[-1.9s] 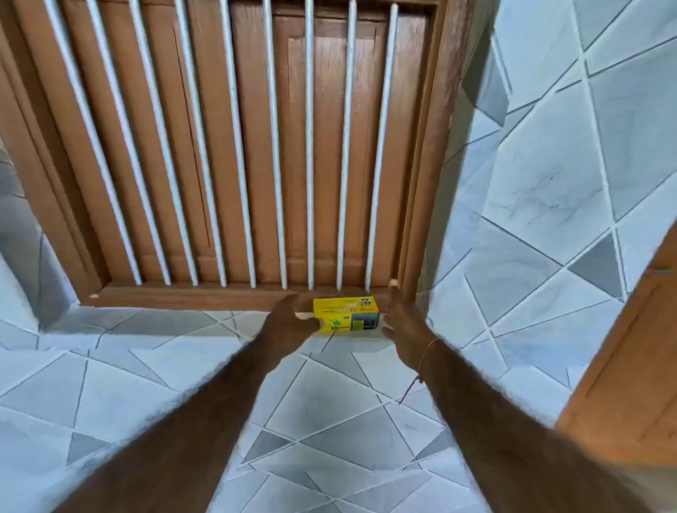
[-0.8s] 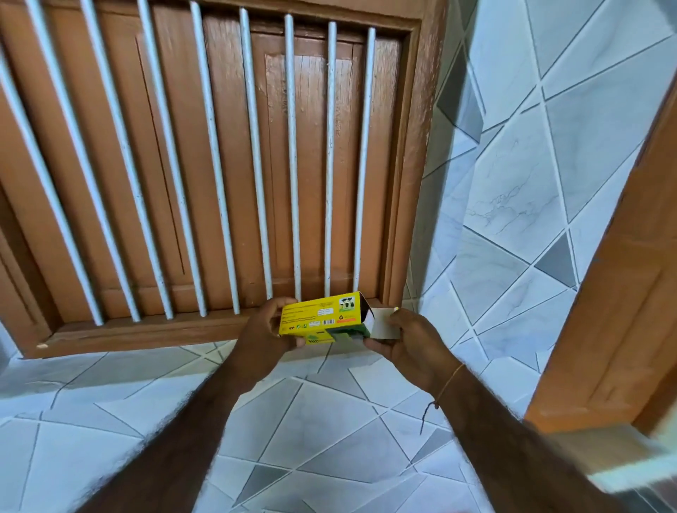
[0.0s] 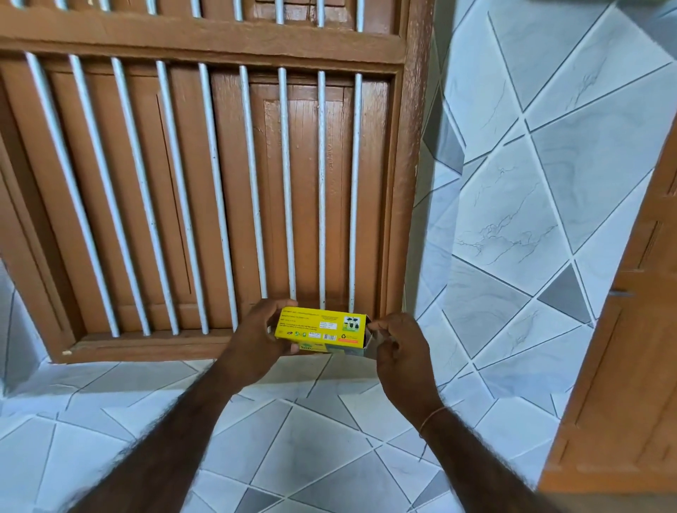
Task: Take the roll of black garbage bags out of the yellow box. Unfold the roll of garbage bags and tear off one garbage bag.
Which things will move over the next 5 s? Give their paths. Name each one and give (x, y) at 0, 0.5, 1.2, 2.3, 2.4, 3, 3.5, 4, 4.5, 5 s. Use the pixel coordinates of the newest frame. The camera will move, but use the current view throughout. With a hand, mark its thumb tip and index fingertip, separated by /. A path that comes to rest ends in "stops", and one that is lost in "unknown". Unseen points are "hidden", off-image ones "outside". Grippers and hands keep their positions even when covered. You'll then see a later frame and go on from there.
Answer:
yellow cardboard box: (323, 330) (323, 325) (280, 340) (289, 360) stops
roll of black garbage bags: hidden hidden (379, 354) (397, 377) (397, 389) outside outside outside outside outside
left hand: (300, 352)/(301, 306) (293, 337)/(304, 295) (256, 359)/(259, 324) (379, 389)/(384, 375) (380, 405)/(387, 385) outside outside outside outside outside
right hand: (386, 336)/(369, 327) (363, 356)/(346, 336) (390, 358)/(389, 357) (393, 372)/(373, 356) (395, 389)/(374, 374) outside outside outside unknown

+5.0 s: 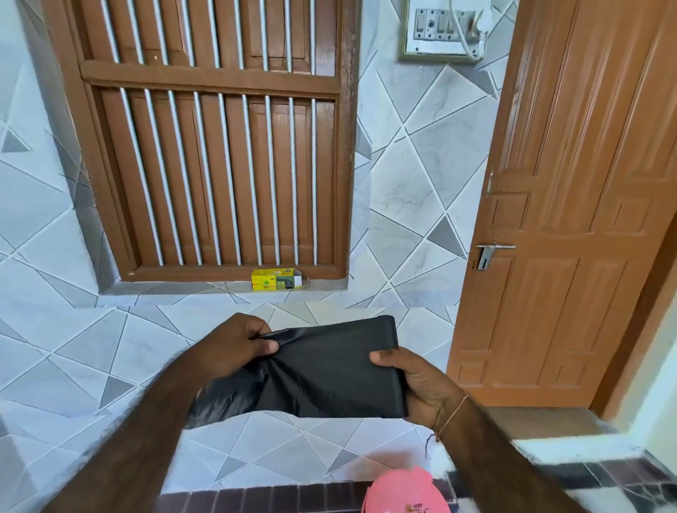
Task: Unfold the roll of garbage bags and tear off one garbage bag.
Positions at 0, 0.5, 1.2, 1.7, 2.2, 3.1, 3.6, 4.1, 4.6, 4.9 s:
roll of black garbage bags: (387, 368) (377, 363) (374, 369) (388, 366) (379, 353) (375, 365) (369, 359) (401, 336) (373, 331) (369, 335)
single black garbage bag: hidden hidden hidden hidden hidden hidden (356, 439) (322, 405) (344, 426) (339, 415)
left hand: (273, 346)/(264, 354) (324, 346)/(319, 348) (333, 364)/(336, 336) (311, 316)/(304, 333) (349, 333)/(349, 335) (343, 318)/(346, 330) (316, 310)/(324, 321) (247, 314)/(256, 326) (364, 389)/(340, 381) (341, 366)/(335, 374)
right hand: (368, 363)/(348, 352) (354, 355)/(339, 344) (346, 352)/(334, 343) (367, 352)/(353, 338) (356, 336)/(340, 328) (352, 319)/(359, 319) (359, 310)/(364, 314) (404, 290)/(410, 296) (372, 284)/(378, 289) (362, 309)/(371, 290)

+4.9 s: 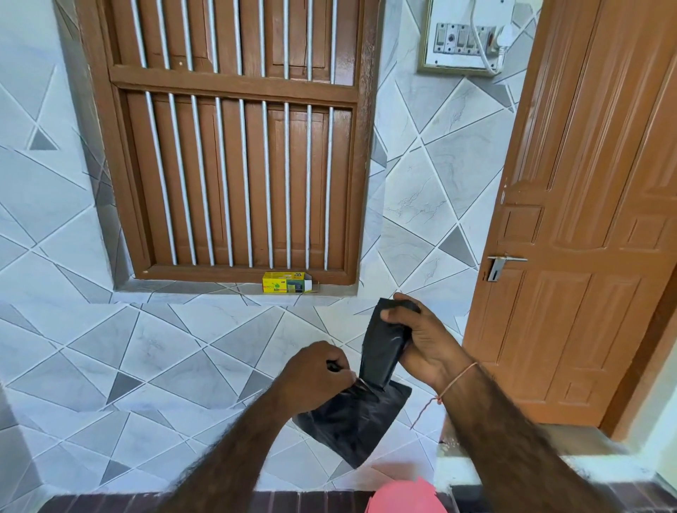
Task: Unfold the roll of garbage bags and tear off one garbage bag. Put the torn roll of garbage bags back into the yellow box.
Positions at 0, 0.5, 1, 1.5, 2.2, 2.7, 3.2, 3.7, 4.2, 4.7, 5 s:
roll of black garbage bags: (384, 342) (403, 352) (400, 382) (397, 382) (425, 373) (367, 339) (333, 304) (329, 277) (346, 283) (325, 272) (313, 266)
single black garbage bag: (352, 421) (334, 415) (339, 433) (354, 419) (399, 437) (367, 382) (316, 335) (302, 316) (296, 311) (282, 298) (302, 299)
left hand: (355, 372)/(349, 379) (318, 353)/(342, 358) (350, 347)/(351, 355) (345, 335)/(346, 343) (367, 331)/(375, 335) (323, 312)/(328, 313) (294, 267)/(297, 281) (317, 267)/(316, 274) (305, 261)/(302, 268) (297, 256)/(285, 265) (307, 263)/(302, 270)
right hand: (378, 315)/(387, 297) (396, 331)/(402, 292) (357, 372)/(360, 353) (360, 351)/(359, 353) (387, 343)/(386, 345) (336, 313)/(335, 315) (310, 281)/(313, 286) (317, 276)/(324, 281) (309, 268)/(308, 272) (324, 246)/(325, 252) (319, 256)/(317, 251)

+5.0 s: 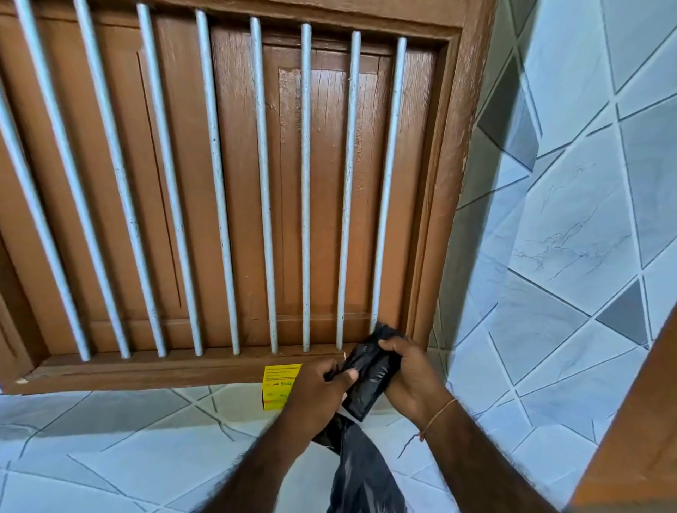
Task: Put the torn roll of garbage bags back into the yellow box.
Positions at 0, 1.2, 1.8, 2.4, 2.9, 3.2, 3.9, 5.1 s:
yellow cardboard box: (281, 386) (281, 386) (328, 382) (320, 373) (331, 378) (328, 362) (334, 353) (340, 350)
roll of black garbage bags: (370, 372) (370, 376) (368, 364) (363, 382) (363, 376) (365, 348) hidden hidden
single black garbage bag: (362, 471) (351, 452) (285, 476) (294, 464) (334, 476) (317, 481) (315, 473) (328, 469)
left hand: (357, 369)/(351, 389) (361, 347)/(358, 384) (323, 406)/(317, 361) (328, 395)/(311, 348) (338, 398)/(327, 352) (341, 385)/(324, 340) (347, 377)/(324, 331) (353, 372)/(334, 328)
right hand: (376, 347)/(371, 335) (380, 388)/(367, 355) (377, 382)/(375, 365) (377, 388)/(369, 366) (372, 389)/(363, 367) (366, 354)/(369, 337) (355, 347)/(361, 321) (364, 338)/(367, 329)

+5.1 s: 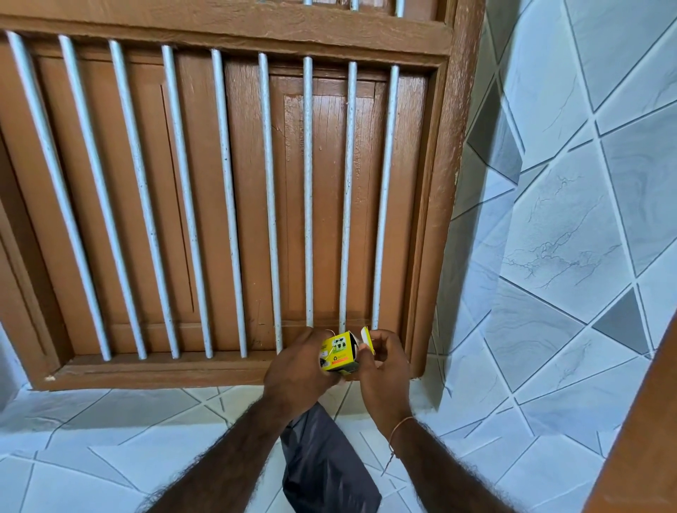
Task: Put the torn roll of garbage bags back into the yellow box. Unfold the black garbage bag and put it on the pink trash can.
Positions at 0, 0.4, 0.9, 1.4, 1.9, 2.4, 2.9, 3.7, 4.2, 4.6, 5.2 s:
yellow cardboard box: (338, 352) (337, 351) (339, 348) (339, 348) (333, 349) (336, 382) (321, 387) stops
single black garbage bag: (326, 465) (313, 467) (308, 467) (320, 463) (314, 464) (304, 467) (259, 499) outside outside outside hidden
left hand: (351, 374)/(334, 332) (349, 373)/(332, 331) (351, 371)/(332, 330) (347, 368)/(333, 327) (343, 368)/(330, 331) (319, 318)/(314, 313) (297, 329)/(299, 334) (289, 367)/(304, 362) (206, 473)/(196, 472) outside outside
right hand: (362, 342)/(364, 333) (358, 344)/(360, 343) (358, 343)/(358, 343) (356, 347)/(354, 341) (341, 350)/(341, 344) (367, 368)/(371, 372) (347, 371)/(358, 381) outside outside outside unknown

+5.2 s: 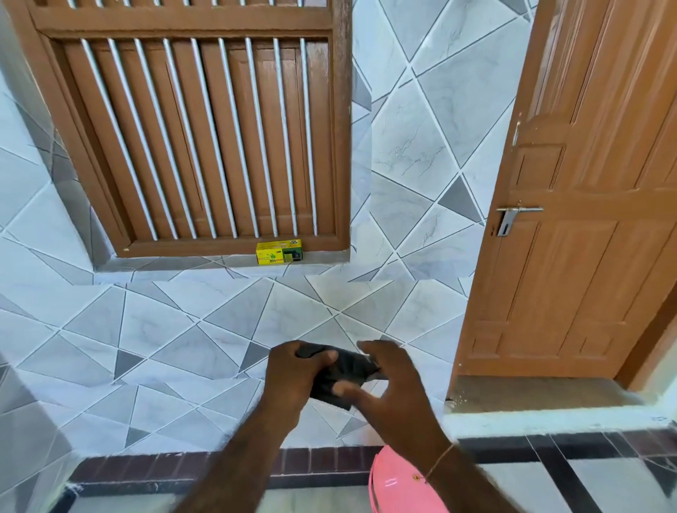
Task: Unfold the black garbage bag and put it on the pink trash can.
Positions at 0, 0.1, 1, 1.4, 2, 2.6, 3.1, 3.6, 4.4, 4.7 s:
single black garbage bag: (341, 371) (326, 378) (351, 393) (354, 403) (357, 402) (336, 394) (329, 412) (327, 406) (317, 426) (327, 374)
left hand: (335, 354)/(331, 353) (336, 345)/(336, 348) (342, 371)/(327, 320) (363, 359)/(360, 350) (356, 346)/(366, 341) (342, 353)/(342, 352) (339, 350)/(320, 312) (317, 341)/(319, 314) (356, 360)/(332, 364) (305, 339)/(292, 344)
right hand: (337, 382)/(357, 340) (306, 419)/(314, 369) (358, 371)/(352, 380) (390, 337)/(398, 343) (365, 340)/(357, 343) (368, 342)/(364, 344) (360, 327)/(358, 315) (365, 338)/(372, 350) (347, 338)/(339, 342) (381, 343)/(370, 340)

